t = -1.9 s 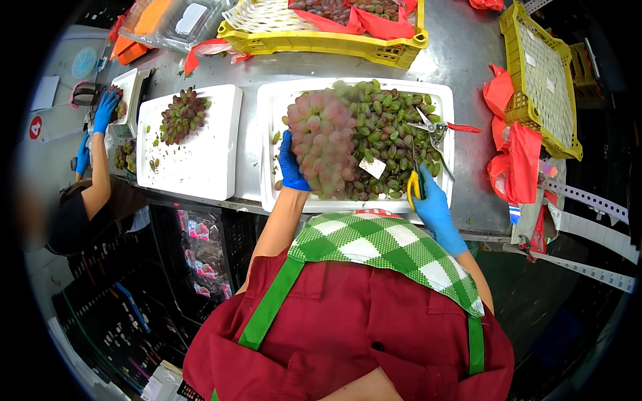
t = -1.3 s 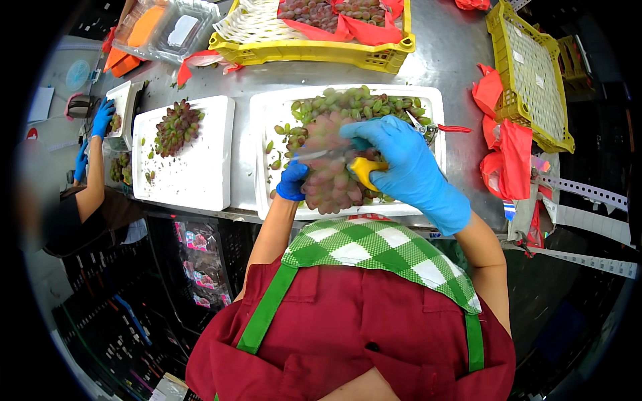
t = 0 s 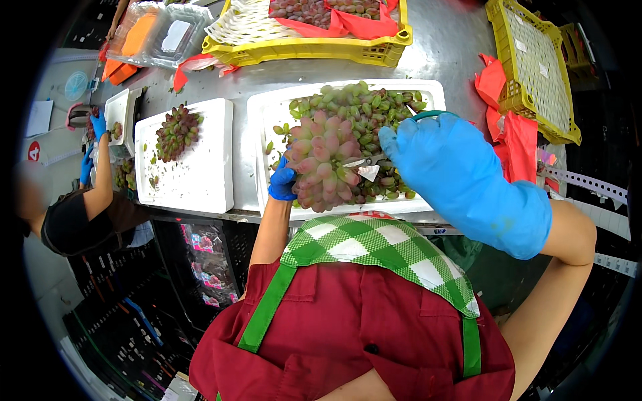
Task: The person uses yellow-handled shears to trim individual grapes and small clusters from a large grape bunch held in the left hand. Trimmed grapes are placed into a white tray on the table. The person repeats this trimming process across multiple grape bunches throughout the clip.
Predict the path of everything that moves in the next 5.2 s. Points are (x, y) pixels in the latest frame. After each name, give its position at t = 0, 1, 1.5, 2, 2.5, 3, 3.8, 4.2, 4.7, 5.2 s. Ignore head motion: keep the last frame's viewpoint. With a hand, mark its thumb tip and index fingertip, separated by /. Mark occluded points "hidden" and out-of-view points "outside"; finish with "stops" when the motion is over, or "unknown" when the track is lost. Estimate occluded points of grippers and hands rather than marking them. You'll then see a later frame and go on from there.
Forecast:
large pink-green grape bunch: (323, 160) (319, 161) (318, 160) (317, 159) (320, 157) (307, 158) (308, 158) (305, 158) (310, 162) (313, 162)
red-handled pruning shears: (430, 125) (430, 125) (430, 125) (430, 125) (430, 125) (430, 125) (436, 136) (397, 168) (386, 166) (383, 169)
left hand: (297, 147)/(315, 138) (291, 159)/(309, 137) (286, 164)/(307, 140) (283, 166)/(306, 141) (282, 168)/(308, 140) (279, 159)/(301, 132) (320, 157)/(322, 119) (319, 163)/(318, 125) (327, 175)/(334, 138) (330, 167)/(335, 136)
right hand: (413, 154)/(393, 134) (408, 167)/(387, 144) (409, 167)/(387, 142) (412, 173)/(389, 137) (404, 173)/(392, 139) (390, 172)/(396, 140) (437, 163)/(447, 131) (423, 196)/(408, 155) (410, 192)/(396, 149) (399, 187)/(391, 154)

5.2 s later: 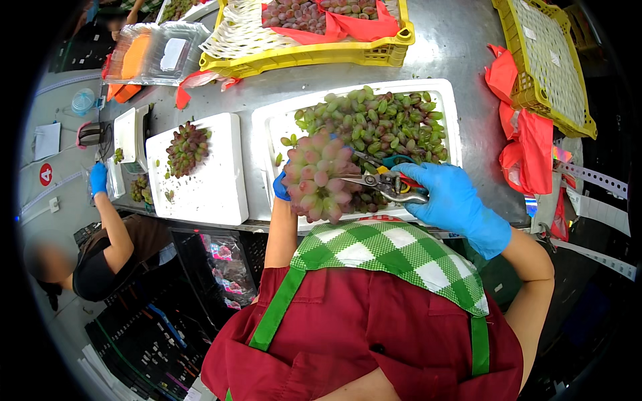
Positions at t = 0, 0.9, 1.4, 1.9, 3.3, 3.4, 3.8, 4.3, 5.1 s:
yellow and teal handled scissors: (382, 165) hidden hidden (381, 168) (367, 150) (367, 149) (365, 151) (373, 144) (382, 144)
red-handled pruning shears: (389, 184) (404, 124) stops
left hand: (338, 180)/(341, 148) (300, 159)/(309, 147) (325, 168)/(334, 157) (301, 161)/(313, 150) (323, 162)/(331, 151) (312, 157)/(334, 150) (315, 161)/(347, 163) (318, 158)/(338, 148) (315, 164)/(341, 147)
right hand: (407, 199)/(397, 166) (342, 169)/(333, 151) (347, 149)/(347, 141) (394, 176)/(391, 142) (394, 173)/(382, 158) (392, 172)/(362, 147) (379, 171)/(373, 159) (398, 162)/(392, 151) (395, 145)/(394, 129)

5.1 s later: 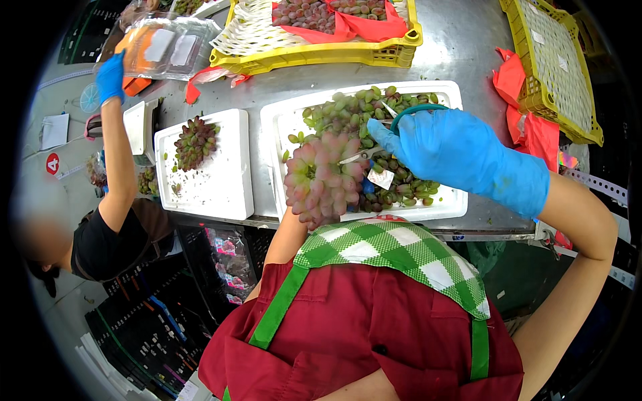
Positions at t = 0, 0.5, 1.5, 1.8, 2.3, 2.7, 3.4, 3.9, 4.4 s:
large pink-green grape bunch: (324, 178) (320, 165) (335, 146) (325, 147) (318, 142) (318, 145) (318, 136) (318, 163) (306, 166)
yellow and teal handled scissors: (387, 142) (416, 130) (389, 141) (389, 168) (404, 177) (401, 179) (351, 184) (354, 164) (379, 173)
left hand: (321, 161)/(348, 145) (310, 142)/(332, 125) (290, 122)/(328, 105) (289, 123)/(316, 96) (278, 131)/(291, 104) (270, 135)/(288, 104) (273, 137)/(301, 99) (308, 132)/(307, 112) (308, 133)/(313, 115)
right hand: (400, 143)/(399, 127) (425, 143)/(412, 105) (380, 137)/(373, 117) (371, 170)/(376, 137) (415, 176)/(400, 145) (402, 186)/(392, 153) (356, 183)/(347, 159) (347, 168)/(342, 130) (380, 170)/(361, 136)

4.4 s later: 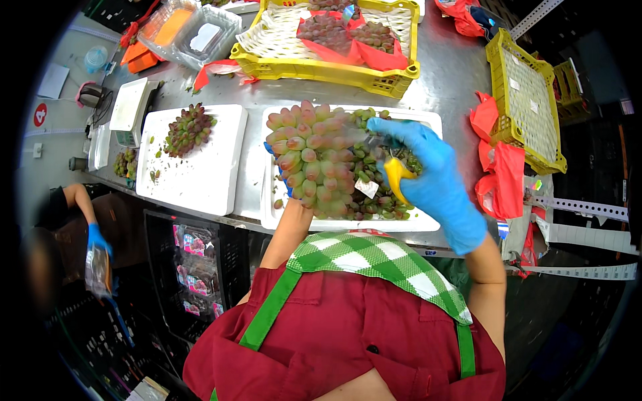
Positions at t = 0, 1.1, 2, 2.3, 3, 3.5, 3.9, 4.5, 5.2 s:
large pink-green grape bunch: (313, 156) (312, 159) (342, 155) (364, 138) (329, 142) (339, 147) (323, 143) (236, 125) (245, 114)
yellow and teal handled scissors: (387, 158) hidden (383, 136) (411, 155) (382, 144) (384, 153) (362, 177) (273, 106) (284, 100)
left hand: (323, 126)/(327, 114) (304, 192)/(322, 187) (309, 118)/(330, 114) (302, 117)/(326, 108) (287, 129)/(324, 108) (280, 138)/(302, 112) (275, 150)/(304, 127) (216, 139)/(233, 117) (212, 119)/(222, 104)
right hand: (387, 158)/(380, 125) (373, 173)/(377, 167) (371, 135)/(370, 121) (390, 126)/(361, 104) (358, 153)/(371, 121) (373, 157)/(369, 128) (349, 163)/(317, 142) (259, 119)/(263, 89) (271, 100)/(266, 92)

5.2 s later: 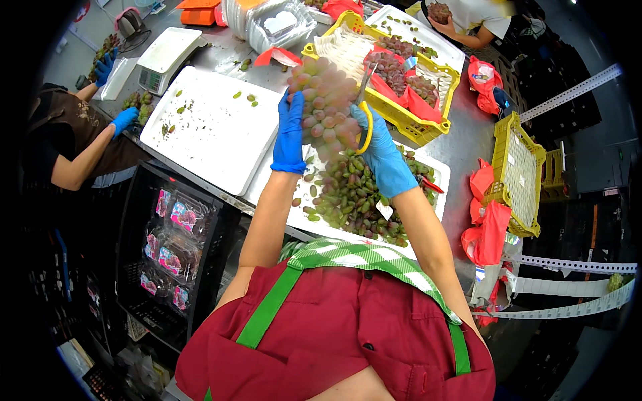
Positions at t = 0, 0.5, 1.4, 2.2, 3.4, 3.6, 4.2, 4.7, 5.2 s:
large pink-green grape bunch: (325, 105) (309, 114) (306, 116) (304, 118) (222, 128) (215, 125) (227, 114) stops
yellow and teal handled scissors: (363, 110) (354, 152) (393, 161) (396, 146) (402, 200) (398, 198) (399, 206) stops
left hand: (298, 94)/(305, 87) (275, 117)/(307, 100) (274, 120)/(296, 102) (270, 130)/(293, 105) (206, 130)/(215, 120) (206, 124)/(205, 117) (209, 134)/(205, 128) (320, 197)/(323, 186) (317, 200)/(321, 189)
right hand: (357, 105)/(346, 97) (343, 146)/(352, 110) (407, 177)/(391, 135) (390, 167)/(386, 152) (407, 211)/(405, 191) (405, 210)/(404, 193) (401, 215)/(406, 198) (400, 186)/(405, 163) (410, 115)/(434, 87)

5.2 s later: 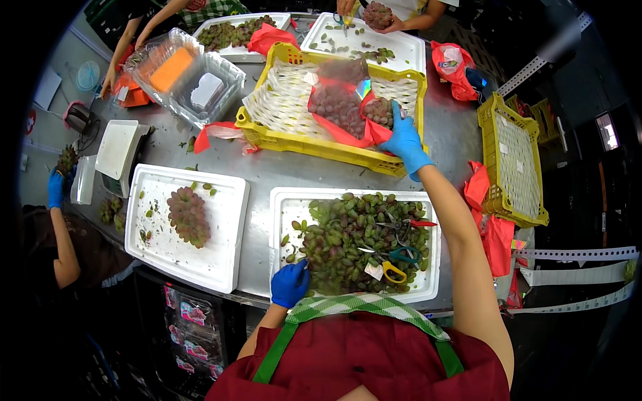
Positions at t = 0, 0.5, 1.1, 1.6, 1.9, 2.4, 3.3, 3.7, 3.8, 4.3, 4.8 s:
red-handled pruning shears: (399, 226) (399, 226) (399, 226) (399, 226) (399, 226) (399, 226) (398, 221) (396, 259) (376, 269) (368, 268) (366, 273)
tapered pink-green grape bunch: (380, 112) (394, 119) (352, 249) (344, 239) (344, 239) (321, 246) (296, 269) (297, 261) (299, 261) (310, 261) (313, 266)
red paper grape wrapper: (378, 132) (393, 120) (354, 254) (438, 255) (452, 266) (458, 260) stops
left hand: (307, 271)/(306, 260) (305, 270)/(306, 260) (320, 238)/(317, 220) (403, 296)/(413, 280) (329, 267)/(337, 259) (289, 246)/(319, 235) (294, 232)/(311, 243) (288, 231)/(296, 233) (288, 231)/(295, 233) (306, 235)/(310, 236) (306, 240)/(313, 235)
right hand: (379, 143)/(397, 100) (403, 119)/(404, 112) (383, 240)/(360, 236) (449, 239)/(454, 224) (444, 228)/(461, 203) (324, 294)/(316, 278) (406, 245)/(413, 210) (400, 272)/(397, 244) (390, 282)/(383, 256) (380, 282)/(375, 254) (370, 283)/(369, 261)

